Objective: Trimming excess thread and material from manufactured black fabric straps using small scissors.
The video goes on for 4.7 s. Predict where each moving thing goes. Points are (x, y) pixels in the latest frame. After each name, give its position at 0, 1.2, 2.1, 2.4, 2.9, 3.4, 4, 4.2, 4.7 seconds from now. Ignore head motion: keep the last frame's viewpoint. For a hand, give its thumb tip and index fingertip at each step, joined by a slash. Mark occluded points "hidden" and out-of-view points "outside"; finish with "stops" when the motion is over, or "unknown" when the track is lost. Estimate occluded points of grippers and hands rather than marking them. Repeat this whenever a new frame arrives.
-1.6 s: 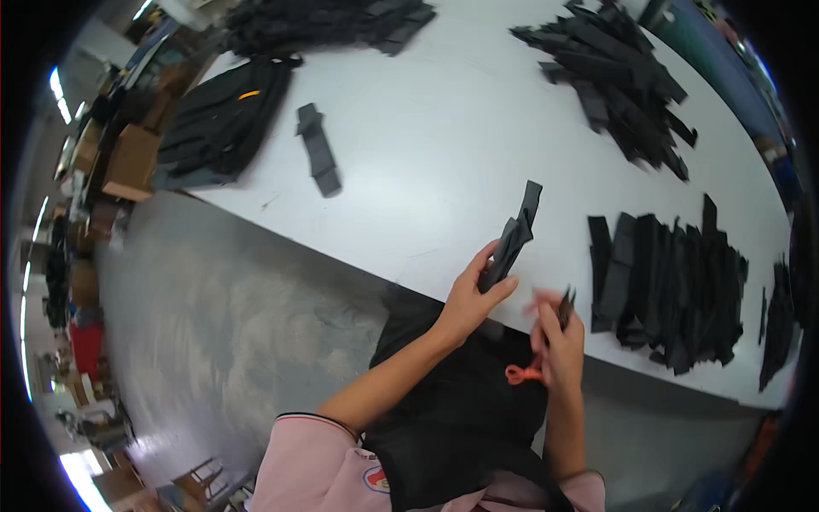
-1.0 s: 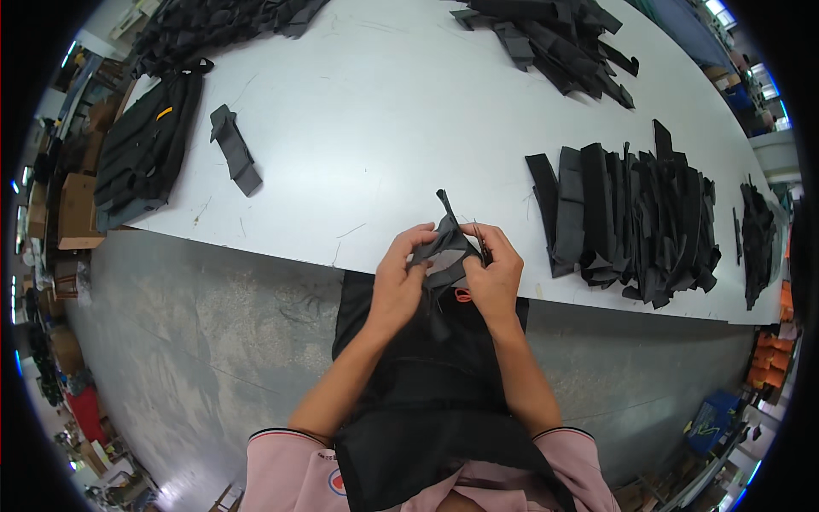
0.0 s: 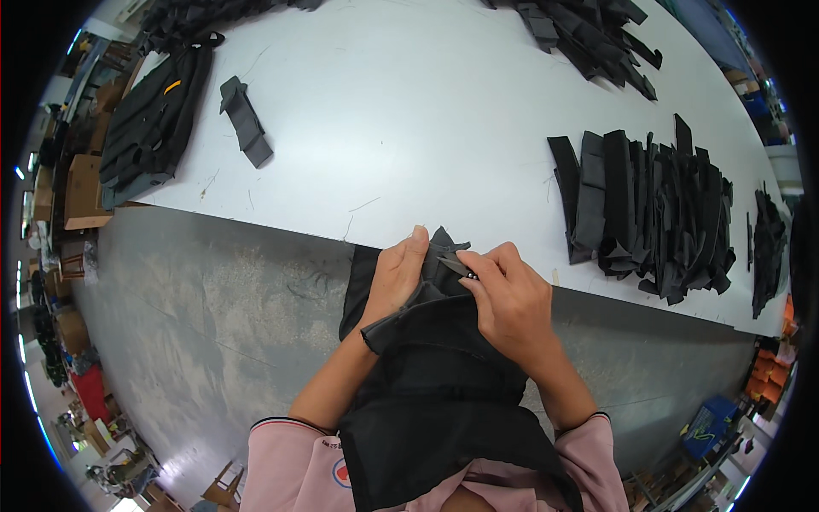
black fabric strap: (429, 284) (416, 293) (462, 268) (452, 244) (448, 225) (443, 224) (414, 233) stops
small scissors with orange cord: (462, 269) (453, 287) (487, 322) (492, 276) (472, 286) (499, 288) (459, 295) (462, 299) (449, 308)
left hand: (420, 224)/(428, 266) (422, 231)/(433, 266) (442, 275)/(446, 242) (448, 290)/(450, 255) (449, 275)/(429, 240) (448, 273)/(426, 239) (394, 228)/(433, 226) (385, 225)/(431, 220) (386, 226)/(430, 220)
right hand: (469, 281)/(468, 256) (468, 291)/(462, 277) (486, 295)/(479, 283) (477, 280)/(475, 257) (479, 298)/(478, 275) (489, 293)/(494, 275) (446, 301)/(456, 279) (460, 303)/(464, 287) (446, 314)/(450, 295)

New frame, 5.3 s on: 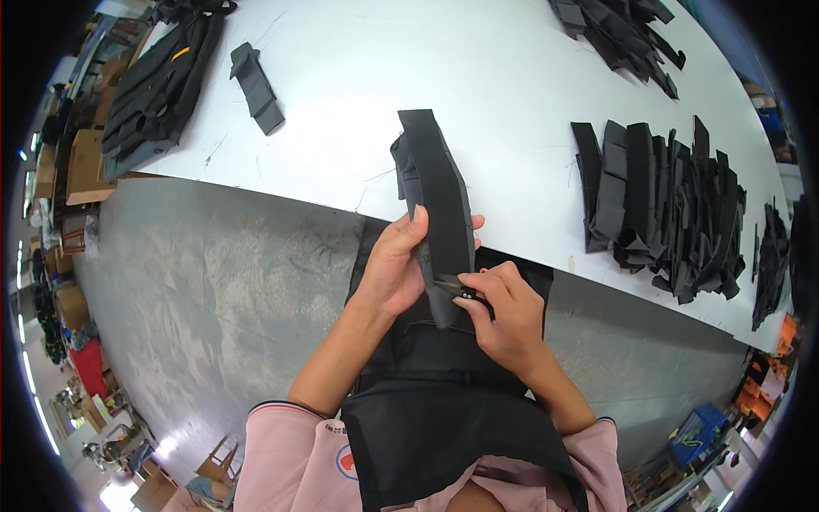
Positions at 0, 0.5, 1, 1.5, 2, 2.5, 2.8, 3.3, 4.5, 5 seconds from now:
black fabric strap: (439, 215) (443, 213) (442, 219) (437, 223) (445, 234) (446, 238) (448, 239) (432, 224) (441, 233) (444, 233)
small scissors with orange cord: (465, 291) (486, 265) (478, 266) (506, 278) (499, 268) (489, 273) (495, 281) (482, 270) (444, 283) (450, 285)
left hand: (413, 201)/(459, 206) (422, 212)/(456, 202) (427, 219)/(457, 203) (415, 218)/(440, 214) (425, 221)/(446, 225) (431, 223)/(448, 228) (432, 225)/(447, 230) (416, 223)/(442, 237) (439, 227)/(455, 260) (444, 234)/(453, 264)
right hand: (464, 299)/(468, 278) (484, 271)/(492, 252) (480, 268)/(484, 253) (499, 279)/(507, 264) (495, 273)/(504, 258) (495, 283)/(498, 267) (493, 286)/(497, 268) (483, 287)/(490, 268) (445, 289)/(451, 275) (451, 294)/(454, 275)

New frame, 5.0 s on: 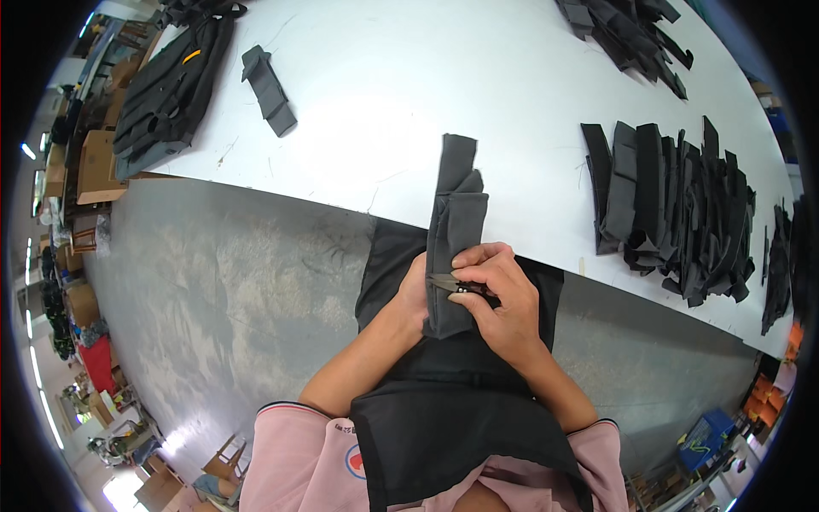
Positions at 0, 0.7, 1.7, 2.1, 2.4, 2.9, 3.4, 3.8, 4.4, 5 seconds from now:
black fabric strap: (456, 234) (446, 249) (457, 266) (457, 271) (460, 273) (478, 283) (458, 286) (476, 241) (476, 235) (456, 268)
small scissors with orange cord: (461, 285) (530, 274) (519, 252) (500, 248) (489, 246) (550, 223) (520, 223) (561, 211) (537, 239) (525, 231)
left hand: (455, 234)/(464, 265) (438, 218)/(469, 219) (462, 239)/(474, 268) (472, 252)/(479, 268) (477, 255)/(486, 271) (481, 264)/(502, 256) (480, 245)/(496, 232) (488, 263)/(494, 229) (484, 258)/(490, 219) (483, 256)/(491, 233)
right hand: (462, 295)/(465, 276) (510, 277)/(526, 253) (510, 254)/(516, 238) (500, 257)/(509, 236) (493, 253)/(497, 235) (509, 234)/(511, 221) (517, 225)/(512, 205) (541, 212)/(532, 210) (532, 241)/(539, 227) (522, 235)/(518, 223)

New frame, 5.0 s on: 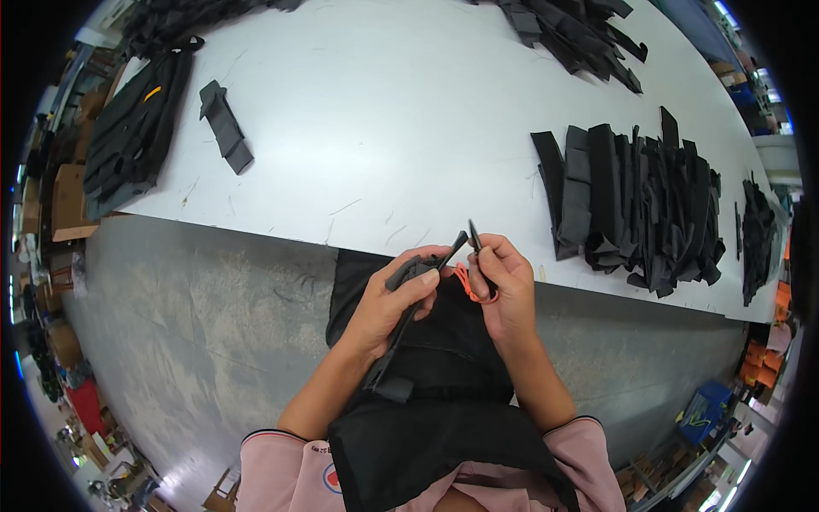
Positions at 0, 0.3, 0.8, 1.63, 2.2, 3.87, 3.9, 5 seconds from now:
black fabric strap: (412, 292) (445, 266) (418, 283) (422, 288) (424, 290) (429, 286) stops
small scissors with orange cord: (477, 248) (489, 216) (477, 267) (447, 273) (444, 275) (471, 271) (471, 271) (454, 270)
left hand: (436, 278)/(444, 254) (456, 302)/(426, 215) (432, 267)/(435, 259) (437, 277)/(435, 254) (438, 281)/(430, 250) (430, 296)/(439, 270) (430, 296)/(438, 270) (435, 299)/(442, 277)
right hand: (474, 253)/(470, 241) (465, 222)/(467, 219) (469, 273)/(478, 254) (452, 278)/(455, 261) (449, 282)/(451, 264) (474, 277)/(478, 259) (474, 277)/(478, 260) (463, 277)/(457, 251)

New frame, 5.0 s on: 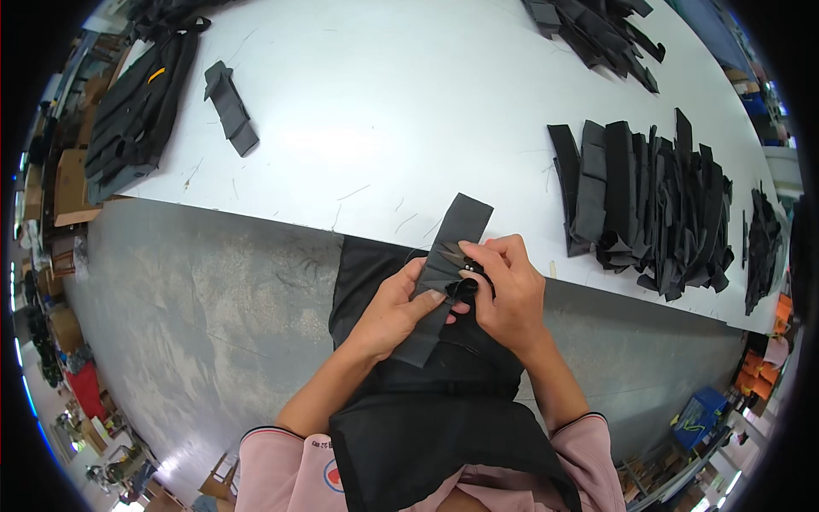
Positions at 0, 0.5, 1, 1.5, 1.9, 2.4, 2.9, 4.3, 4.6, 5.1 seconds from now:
black fabric strap: (442, 276) (441, 277) (440, 281) (431, 292) (432, 292) (432, 287) (418, 254) (391, 228) (396, 233) (389, 228)
small scissors with orange cord: (466, 262) (469, 259) (473, 246) (457, 297) (452, 296) (455, 294) (464, 287) (468, 315) (461, 312) (467, 309)
left hand: (444, 291)/(452, 269) (443, 292)/(450, 270) (451, 286)/(456, 273) (442, 300)/(451, 273) (443, 303)/(452, 275) (442, 297)/(449, 274) (414, 255)/(429, 237) (377, 209)/(393, 197) (378, 215)/(406, 204) (370, 209)/(389, 200)
right hand: (474, 271)/(470, 243) (472, 262)/(471, 242) (460, 251)/(473, 231) (464, 304)/(463, 289) (458, 307)/(452, 287) (461, 304)/(454, 283) (468, 295)/(465, 275) (457, 323)/(462, 300) (448, 318)/(451, 297) (453, 319)/(459, 295)

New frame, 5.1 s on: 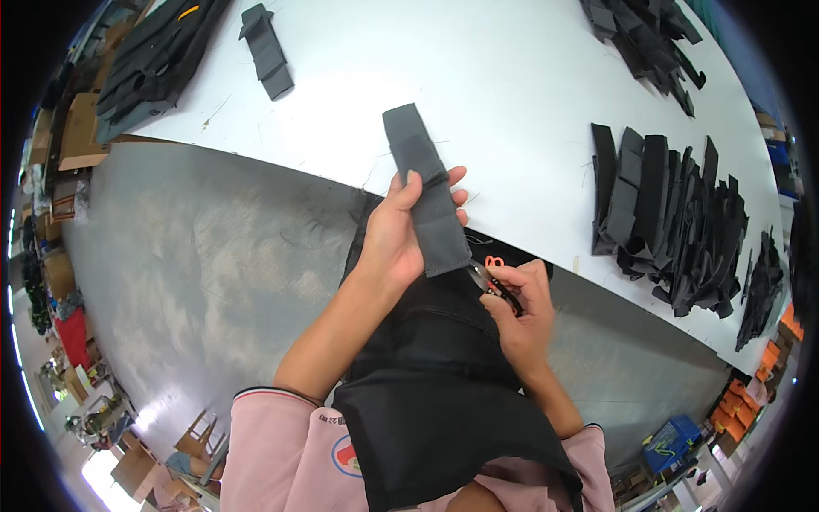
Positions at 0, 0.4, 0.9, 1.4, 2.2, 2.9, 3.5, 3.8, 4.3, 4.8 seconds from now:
black fabric strap: (426, 192) (431, 195) (439, 182) (440, 185) (443, 190) (444, 192) (441, 187) (452, 181) stops
small scissors with orange cord: (495, 288) (483, 280) (474, 284) (469, 287) (469, 290) (472, 300) (476, 306) (491, 262) (459, 308) (490, 258)
left hand: (411, 170)/(429, 163) (413, 172)/(434, 168) (427, 165)/(444, 154) unknown
right hand: (480, 296)/(490, 272) (478, 293)/(483, 271) (474, 294)/(477, 271) (478, 293)/(472, 275) (476, 300)/(471, 279) (481, 307)/(476, 288) (481, 317)/(477, 291) (471, 268)/(469, 246) (461, 313)/(456, 286) (479, 265)/(490, 241)

